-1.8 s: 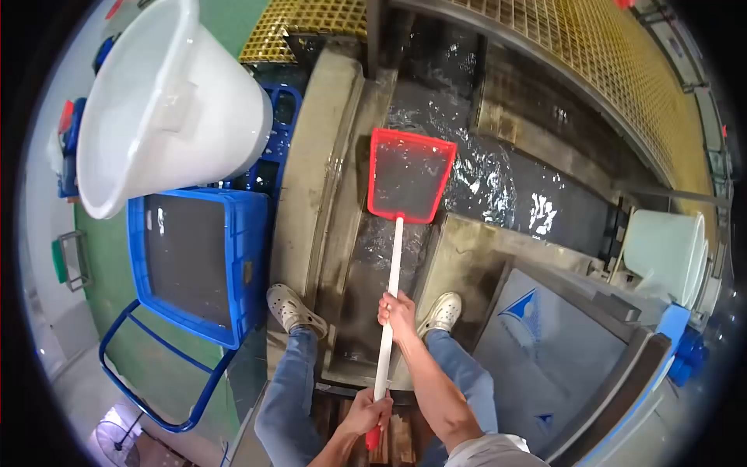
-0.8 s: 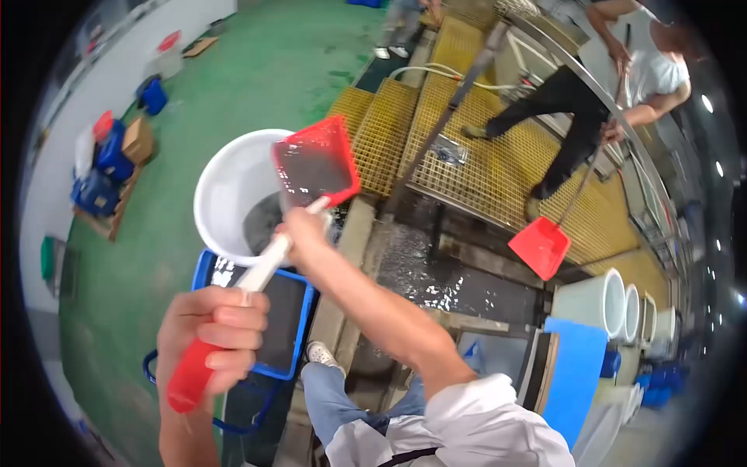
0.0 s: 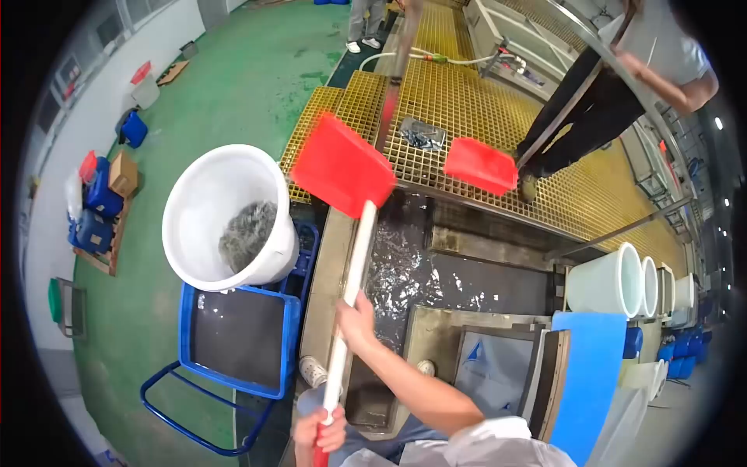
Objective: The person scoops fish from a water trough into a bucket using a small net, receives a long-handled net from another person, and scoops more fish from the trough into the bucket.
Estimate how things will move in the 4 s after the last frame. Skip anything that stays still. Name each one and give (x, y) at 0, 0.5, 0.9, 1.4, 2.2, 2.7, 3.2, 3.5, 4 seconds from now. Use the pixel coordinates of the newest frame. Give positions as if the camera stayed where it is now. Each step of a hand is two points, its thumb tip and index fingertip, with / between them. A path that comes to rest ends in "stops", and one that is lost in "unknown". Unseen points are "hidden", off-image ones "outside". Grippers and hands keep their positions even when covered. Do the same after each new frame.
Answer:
red scoop with white handle: (365, 214) (397, 378) (389, 366) (389, 332) (361, 280) (167, 245) (173, 199) (326, 220) (397, 378)
left hand: (324, 412)/(334, 416) (400, 410)/(398, 410) (400, 405)/(399, 407) (400, 399)/(399, 400) (370, 401)/(370, 404) (137, 385)/(139, 394) (195, 381)/(200, 391) (319, 419)/(325, 428) (398, 411)/(396, 412)
right hand: (342, 303)/(342, 294) (387, 397)/(387, 399) (380, 394)/(381, 395) (386, 363)/(386, 364) (363, 322)/(363, 323) (207, 261)/(205, 264) (208, 261)/(217, 245) (326, 313)/(328, 306) (386, 403)/(386, 404)

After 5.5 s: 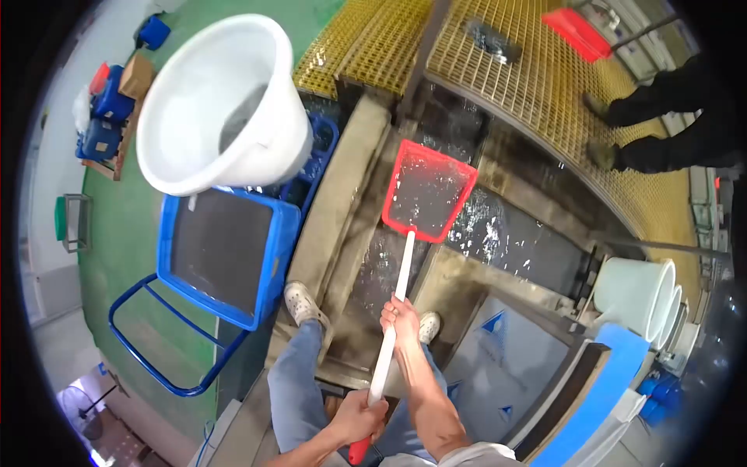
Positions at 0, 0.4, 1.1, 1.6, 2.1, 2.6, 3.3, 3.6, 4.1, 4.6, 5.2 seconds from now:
red scoop with white handle: (412, 233) (66, 190) hidden (327, 68) (386, 351) (391, 304) (409, 243) (395, 214) hidden hidden (445, 231)
right hand: (394, 297)/(395, 298) (228, 216)/(229, 220) (88, 148)/(103, 136) (275, 313)/(288, 300) (365, 376)/(365, 377) (374, 333)/(375, 335) (390, 297)/(390, 294) (378, 275)/(378, 276) unknown

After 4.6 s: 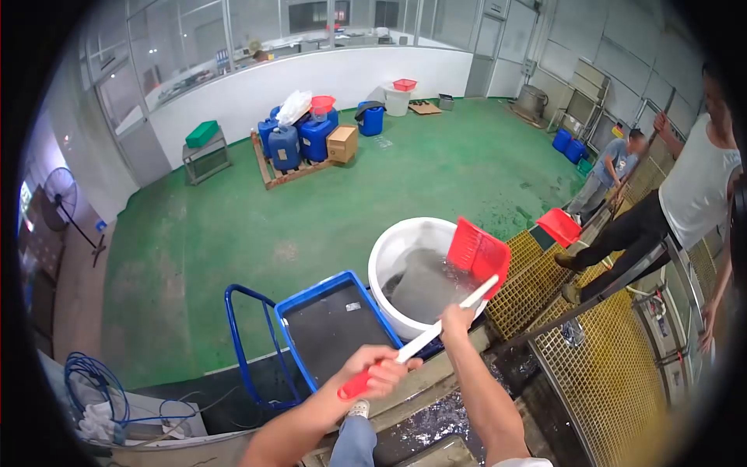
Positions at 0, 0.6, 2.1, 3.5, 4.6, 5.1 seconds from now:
red scoop with white handle: (484, 284) (524, 409) (435, 437) (516, 338) (532, 420) outside
left hand: (395, 354)/(419, 364) outside outside (481, 353)/(479, 368) outside outside
right hand: (452, 307)/(454, 306) (474, 438)/(476, 438) (413, 453)/(412, 453) (479, 329)/(475, 325) (474, 450)/(475, 449) outside

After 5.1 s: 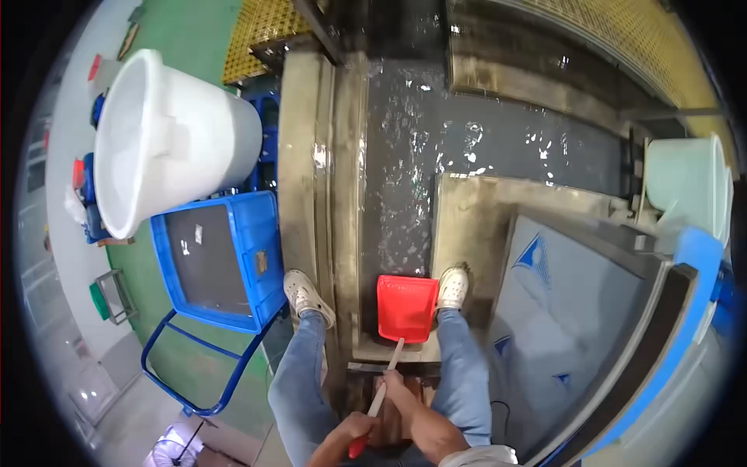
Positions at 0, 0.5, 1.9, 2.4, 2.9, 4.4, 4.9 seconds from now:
red scoop with white handle: (403, 337) (385, 342) (404, 188) (250, 120) (137, 106) (542, 5) (626, 26)
left hand: (378, 422)/(373, 430) (359, 421)/(359, 423) (342, 400)/(341, 407) unknown
right hand: (383, 367)/(382, 372) (364, 377)/(364, 381) (351, 276)/(350, 287) unknown

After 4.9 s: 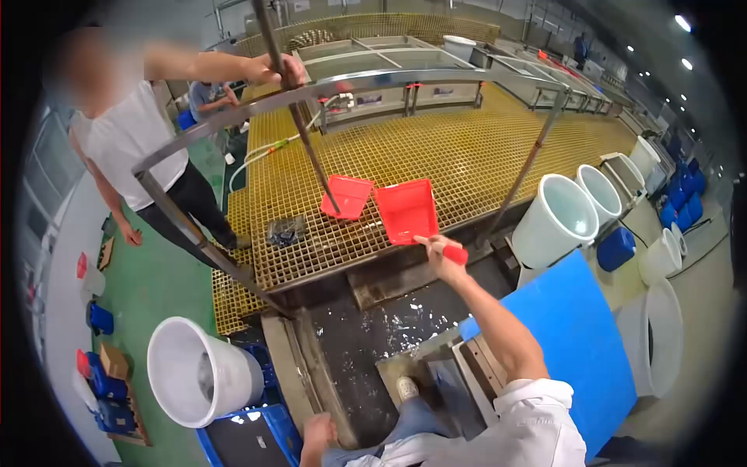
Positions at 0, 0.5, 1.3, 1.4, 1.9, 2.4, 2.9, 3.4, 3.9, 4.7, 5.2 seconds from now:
red scoop with white handle: (414, 231) (415, 214) (415, 192) stops
red scoop with long wooden handle: (306, 140) (306, 140) (295, 203) (292, 222) (322, 329) (340, 456) (374, 453) (344, 429) (340, 434) (336, 466) outside

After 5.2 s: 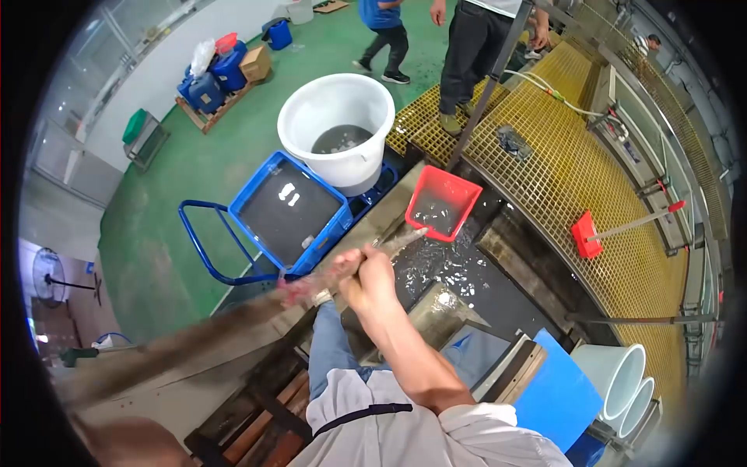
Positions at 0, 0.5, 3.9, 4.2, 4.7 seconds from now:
red scoop with long wooden handle: (356, 259) (198, 141) (389, 240) (381, 204) hidden
right hand: (368, 243)/(358, 249) (226, 129)/(219, 133) (388, 252)/(384, 259) (385, 226)/(381, 232) unknown

